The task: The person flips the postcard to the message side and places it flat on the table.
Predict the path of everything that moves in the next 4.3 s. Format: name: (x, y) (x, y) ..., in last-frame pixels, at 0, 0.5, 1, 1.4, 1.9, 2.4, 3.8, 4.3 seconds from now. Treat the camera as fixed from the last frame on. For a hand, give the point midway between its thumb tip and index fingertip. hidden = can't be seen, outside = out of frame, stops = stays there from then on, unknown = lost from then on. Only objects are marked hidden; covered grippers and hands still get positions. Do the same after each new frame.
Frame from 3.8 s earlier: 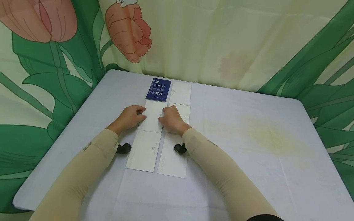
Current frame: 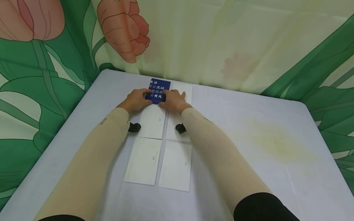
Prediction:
blue postcard with white back: (158, 91) (157, 90) (155, 91) (153, 86) (156, 86) (157, 84) (158, 92) (159, 92)
left hand: (153, 96) (152, 96) (148, 92) (144, 81) (148, 80) (148, 82) (153, 92) (151, 92)
right hand: (162, 97) (162, 95) (166, 91) (167, 83) (167, 83) (168, 83) (165, 94) (166, 96)

